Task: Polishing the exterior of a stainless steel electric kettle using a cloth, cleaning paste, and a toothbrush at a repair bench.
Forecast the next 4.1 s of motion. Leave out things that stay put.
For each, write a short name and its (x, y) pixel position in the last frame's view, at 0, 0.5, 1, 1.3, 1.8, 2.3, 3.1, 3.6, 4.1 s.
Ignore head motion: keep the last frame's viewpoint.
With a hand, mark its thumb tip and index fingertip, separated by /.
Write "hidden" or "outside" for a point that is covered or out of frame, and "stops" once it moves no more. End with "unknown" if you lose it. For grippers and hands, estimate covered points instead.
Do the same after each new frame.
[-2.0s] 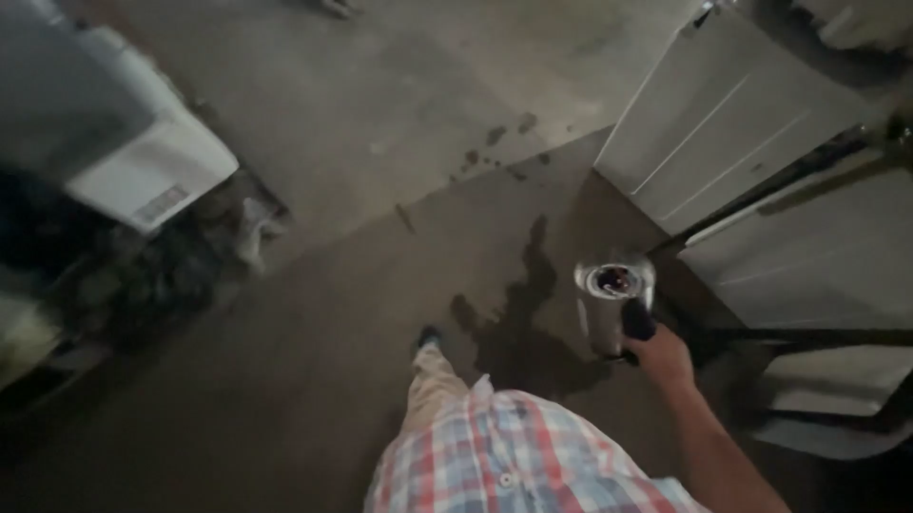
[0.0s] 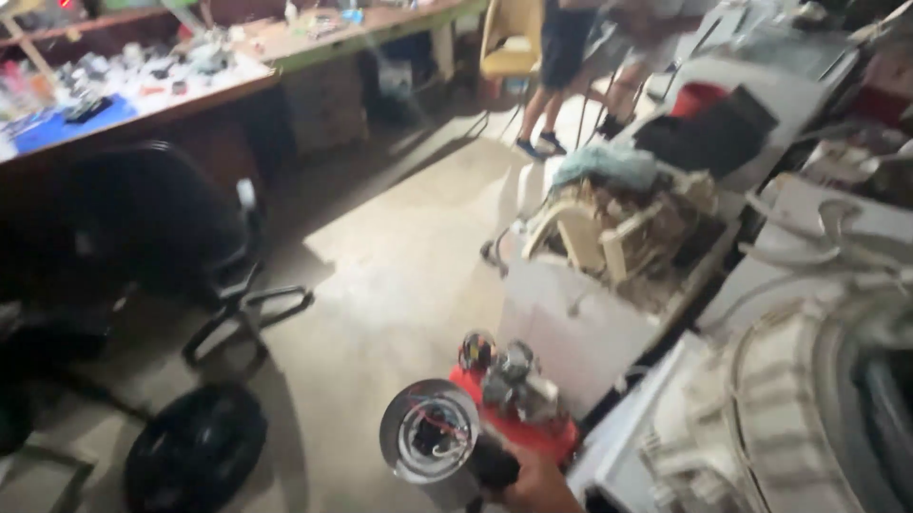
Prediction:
stainless steel electric kettle: (439, 445) (382, 259) (392, 152) (390, 100) (385, 128) (396, 295) outside stops
right hand: (485, 494)/(490, 468) (402, 286)/(412, 279) (404, 166)/(413, 160) (397, 109)/(408, 105) (398, 129)/(402, 126) (414, 299)/(413, 293) outside stops

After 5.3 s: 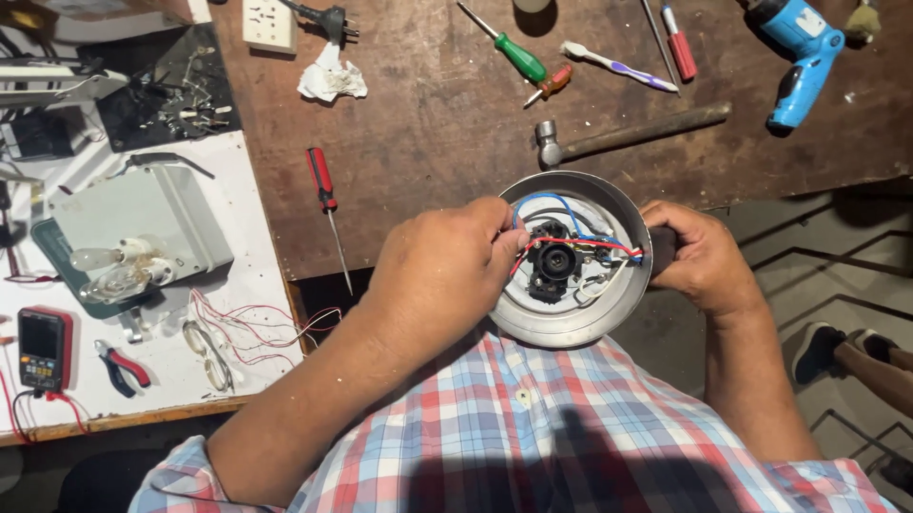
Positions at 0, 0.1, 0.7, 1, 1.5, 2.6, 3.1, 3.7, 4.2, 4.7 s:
left hand: (520, 233)/(500, 237) (512, 234)/(495, 239) (504, 232)/(496, 241) (510, 229)/(495, 246) (513, 246)/(508, 252) (493, 245)/(498, 267) (514, 243)/(503, 253) (536, 245)/(521, 244) (499, 255)/(504, 254) (520, 246)/(515, 247)
right hand: (623, 273)/(635, 245) (622, 271)/(634, 243) (619, 267)/(630, 241) (622, 265)/(629, 242) (628, 262)/(633, 246) (632, 263)/(636, 243) (630, 260)/(637, 243) stops

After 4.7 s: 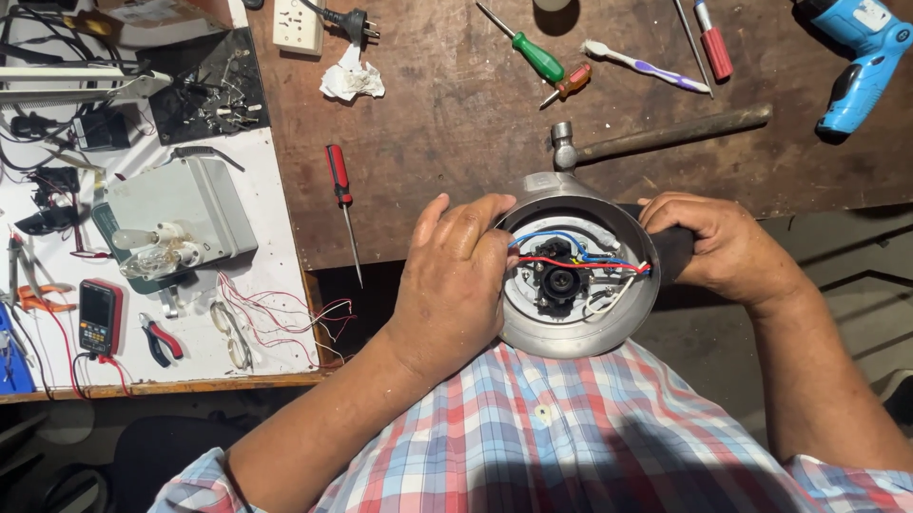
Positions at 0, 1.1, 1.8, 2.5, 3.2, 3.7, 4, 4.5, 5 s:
stainless steel electric kettle: (573, 265) (575, 262) (584, 265) (591, 268) (597, 257) (599, 248) (594, 246) (588, 247) (579, 251)
left hand: (509, 251)/(504, 251) (530, 278)/(532, 274) (533, 257)/(533, 260) (531, 304)/(516, 299) (501, 294)/(518, 308) (526, 280)/(523, 290) (540, 273)/(528, 277) (507, 274)/(524, 289) (507, 285)/(522, 296)
right hand: (635, 266)/(649, 255) (643, 261)/(662, 251) (648, 263)/(664, 254) (658, 259)/(672, 249) (663, 257)/(673, 239) (664, 251)/(674, 236) (664, 248)/(667, 229) (656, 247)/(671, 232) (652, 247)/(673, 235)

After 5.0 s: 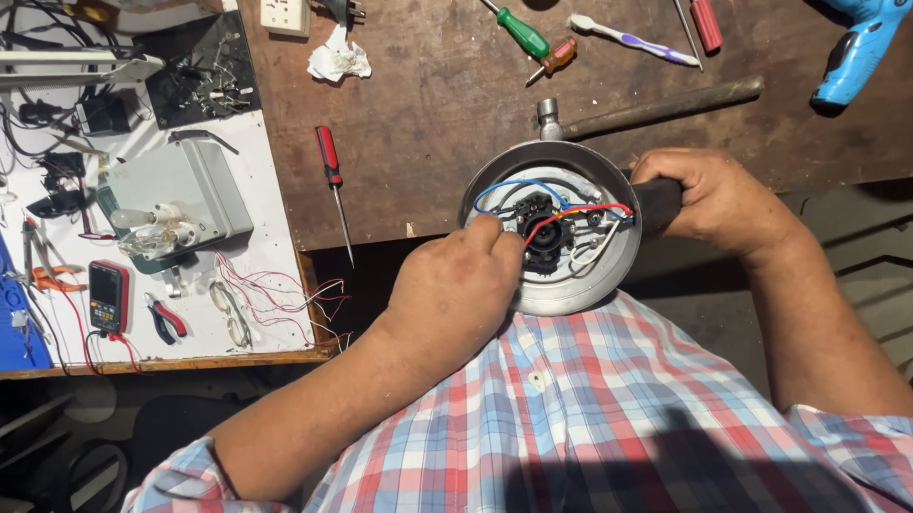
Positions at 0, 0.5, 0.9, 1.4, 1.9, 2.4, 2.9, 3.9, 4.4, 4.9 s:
stainless steel electric kettle: (553, 227) (555, 227) (555, 223) (554, 225) (549, 225) (548, 224) (546, 227) (555, 236) (558, 223) (550, 113)
left hand: (480, 259)/(494, 270) (508, 250)/(511, 220) (511, 275)/(519, 271) (521, 285)/(538, 279) (533, 283)/(579, 256) (551, 285)/(574, 272) (516, 281)/(516, 285) (514, 260)/(476, 283) (471, 231)/(465, 193) (354, 153)/(372, 126)
right hand: (629, 223)/(648, 210) (636, 232)/(644, 211) (637, 232)/(644, 209) (638, 229)/(644, 210) (637, 224)/(643, 210) (638, 223)/(642, 209) (630, 231)/(637, 210) (629, 235)/(643, 218) (627, 232)/(644, 205) (593, 213)/(619, 144)

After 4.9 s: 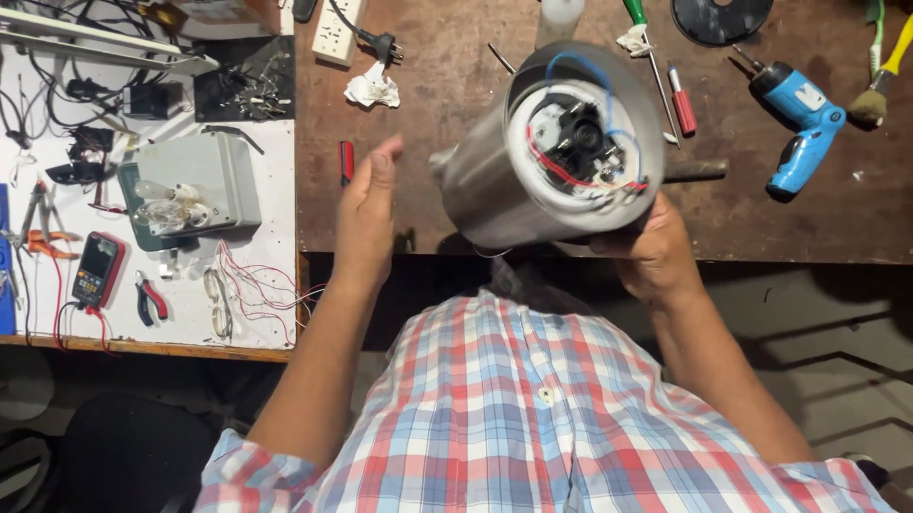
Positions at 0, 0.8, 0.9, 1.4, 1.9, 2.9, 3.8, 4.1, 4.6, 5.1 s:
stainless steel electric kettle: (553, 154) (530, 163) (522, 165) (503, 158) (500, 88) (449, 154) (458, 142) (491, 180) (479, 157) (477, 171)
left hand: (386, 155)/(401, 141) (420, 166)/(451, 166) (426, 163)/(446, 162) (408, 167)/(422, 152) (441, 163)/(423, 110) (401, 182)/(390, 159) (433, 206)/(446, 207) (427, 216)/(435, 213) (465, 79)/(452, 86) (440, 122)/(453, 121)
right hand: (581, 244)/(608, 188) (547, 248)/(574, 188) (545, 247)/(568, 195) (537, 251)/(551, 213) (514, 216)/(510, 175) (527, 242)/(501, 237) (486, 230)/(477, 240) (505, 252)/(497, 256) (532, 167)/(537, 136) (512, 151)/(513, 128)

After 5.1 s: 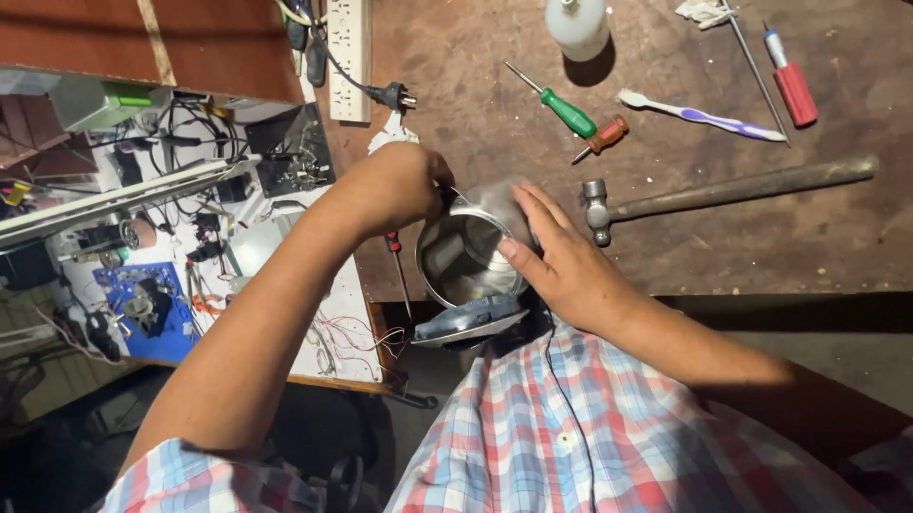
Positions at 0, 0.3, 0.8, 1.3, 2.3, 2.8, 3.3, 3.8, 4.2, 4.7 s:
short green-handled screwdriver: (555, 103) (555, 103) (555, 103) (555, 103) (564, 183) (508, 195) stops
left hand: (431, 208)/(451, 192) (387, 239)/(399, 232) (479, 408)/(484, 433) (458, 437)/(472, 439) (445, 210)/(474, 191) (443, 209)/(472, 191) stops
right hand: (503, 243)/(514, 192) (507, 244)/(523, 190) (521, 286)/(537, 204) (522, 301)/(543, 210) (575, 204)/(558, 164) (519, 215)/(526, 191) (523, 202)/(518, 181) (523, 196)/(516, 178) (521, 204)/(511, 184) (521, 204)/(515, 184)

